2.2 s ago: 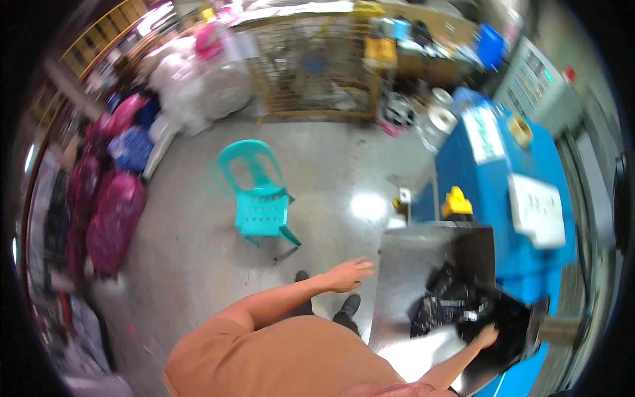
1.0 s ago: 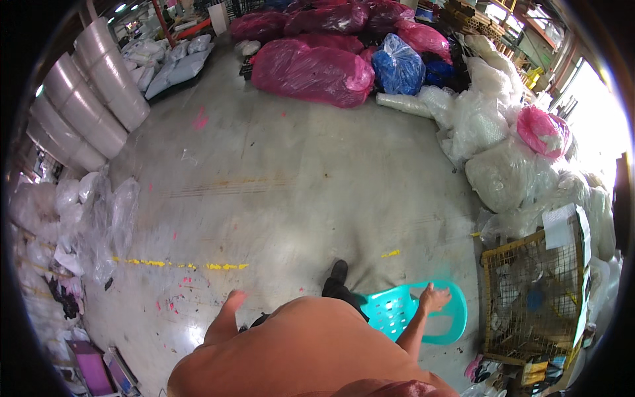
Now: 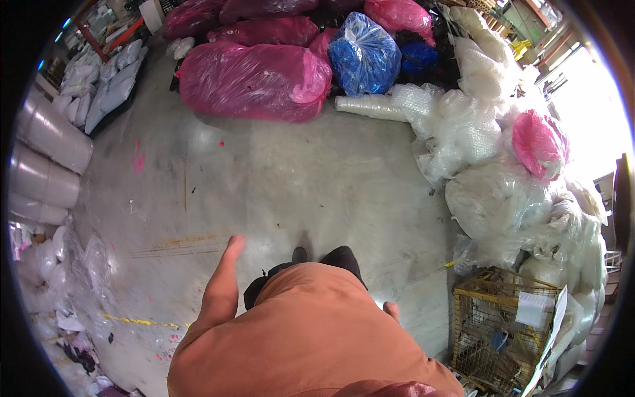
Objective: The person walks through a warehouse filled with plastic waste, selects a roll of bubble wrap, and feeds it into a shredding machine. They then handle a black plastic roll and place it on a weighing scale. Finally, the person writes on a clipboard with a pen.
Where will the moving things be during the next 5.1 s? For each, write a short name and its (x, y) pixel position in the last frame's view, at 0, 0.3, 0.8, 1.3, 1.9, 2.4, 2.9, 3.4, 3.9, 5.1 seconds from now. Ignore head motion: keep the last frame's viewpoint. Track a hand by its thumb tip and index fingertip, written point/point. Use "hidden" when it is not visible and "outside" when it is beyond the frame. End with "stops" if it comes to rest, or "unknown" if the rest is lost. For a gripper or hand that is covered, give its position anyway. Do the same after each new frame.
roll of clear plastic film: hidden hidden hidden (423, 84) (423, 84) (423, 84) (423, 84) (423, 84) (423, 84) (405, 99)
left hand: (245, 240)/(245, 239) (302, 167)/(302, 164) (289, 168)/(288, 171) (314, 101)/(313, 105) (344, 77)/(339, 79) (353, 69)/(347, 70) (365, 68)/(360, 68) (391, 101)/(390, 102) (382, 84)/(376, 84) (384, 98)/(379, 104)
right hand: (382, 306)/(382, 307) (382, 272)/(380, 275) (438, 164)/(439, 172) (423, 159)/(424, 167) (435, 127)/(436, 134) (449, 112)/(449, 117) (437, 120)/(436, 126) (388, 96)/(387, 98) (378, 96)/(376, 100) (392, 89)/(390, 92)

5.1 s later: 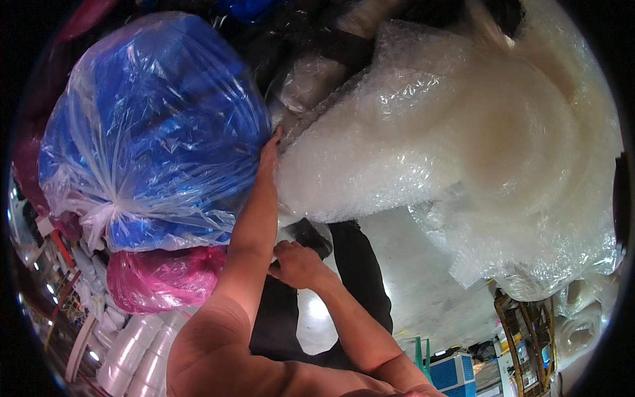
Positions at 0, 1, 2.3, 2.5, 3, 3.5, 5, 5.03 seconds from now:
roll of clear plastic film: (319, 71) (360, 129) (313, 264) (291, 297) (247, 305) (232, 292) (257, 333) (259, 336)
left hand: (276, 128)/(280, 135) (333, 203)/(326, 219) (301, 356)/(273, 328) (288, 373)/(264, 352) (239, 355)/(232, 348) (255, 361)/(250, 356) (283, 382)/(285, 375) (284, 382)/(285, 376)
right hand: (270, 270)/(274, 253) (368, 121)/(422, 108) (328, 349)/(308, 333) (310, 368)/(297, 355) (252, 365)/(250, 355) (296, 333)/(301, 329) (248, 336)/(255, 324) (248, 339)/(254, 328)

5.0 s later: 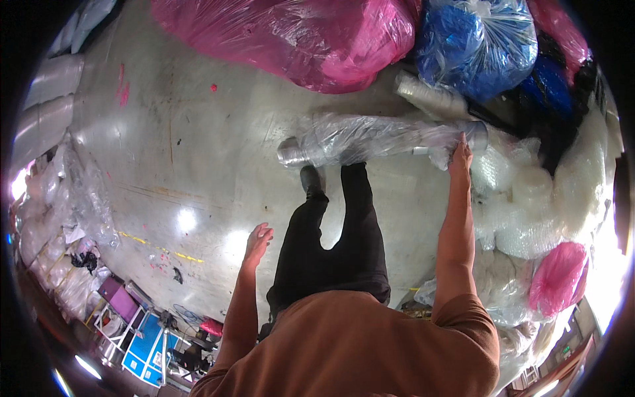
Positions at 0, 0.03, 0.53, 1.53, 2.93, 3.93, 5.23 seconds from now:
roll of clear plastic film: (382, 139) (381, 142) (347, 179) (278, 226) (257, 336) (195, 331) (177, 339)
left hand: (270, 230)/(267, 224) (269, 231)/(266, 225) (266, 241)/(252, 227) (216, 265)/(218, 245) outside (203, 371)/(205, 375) (162, 341)/(170, 342)
right hand: (465, 133)/(455, 133) (465, 135)/(456, 134) (384, 151)/(374, 148) (210, 304)/(214, 296) (383, 138)/(388, 137) (203, 105)/(208, 102) (147, 331)/(153, 335)

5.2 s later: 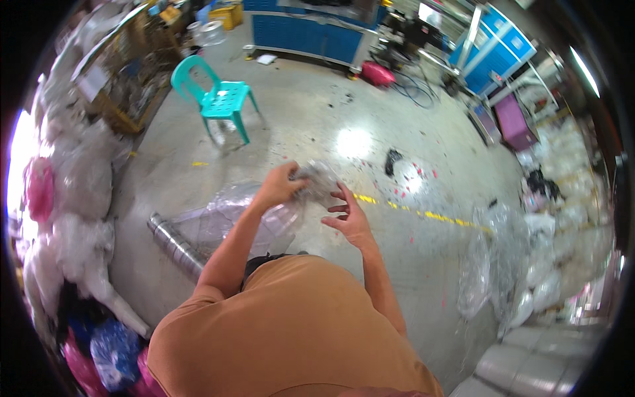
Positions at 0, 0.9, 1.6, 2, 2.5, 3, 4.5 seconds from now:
roll of clear plastic film: (233, 220) (245, 160) (223, 94) (206, 115) (170, 122) (159, 106) (187, 81)
teal plastic chair: (218, 98) (218, 98) (218, 98) (218, 98) (213, 98) (208, 94) (207, 74)
left hand: (307, 182)/(297, 174) (288, 103)/(278, 102) (269, 67)/(247, 68) (240, 75)/(232, 80) (209, 90)/(212, 97) (202, 78)/(203, 85) (228, 52)/(224, 56)
right hand: (324, 219)/(340, 186) (314, 121)/(309, 120) (266, 49)/(261, 51) (220, 48)/(211, 54) (179, 76)/(170, 72) (187, 65)/(188, 63) (223, 49)/(217, 51)

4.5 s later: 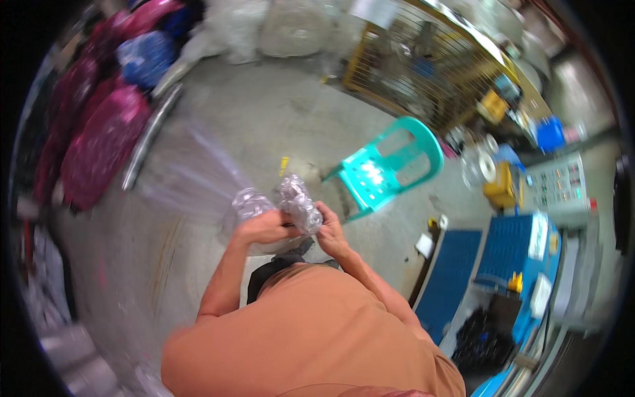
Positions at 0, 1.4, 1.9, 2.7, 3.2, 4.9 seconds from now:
roll of clear plastic film: (213, 179) (468, 323) (502, 351) (448, 342) (448, 339) (418, 318)
left hand: (293, 233)/(299, 223) (451, 310)/(463, 297) (516, 359)/(532, 355) (475, 339)/(477, 338) (484, 338)/(485, 336) (374, 269)/(378, 267)
right hand: (303, 222)/(304, 210) (490, 342)/(495, 337) (516, 385)/(517, 388) (477, 346)/(477, 347) (473, 338)/(480, 339) (472, 336)/(475, 338)

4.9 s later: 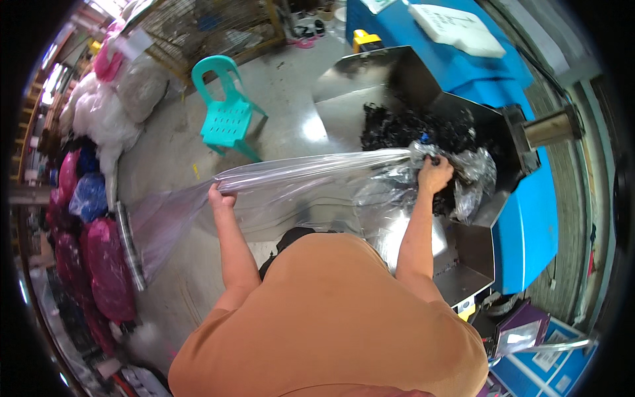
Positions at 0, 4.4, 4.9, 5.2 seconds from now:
roll of clear plastic film: (293, 189) (347, 178) (363, 178) (358, 173)
left hand: (218, 181)/(220, 177) (235, 161)/(237, 155) (237, 156)/(240, 153) (241, 157)/(246, 155)

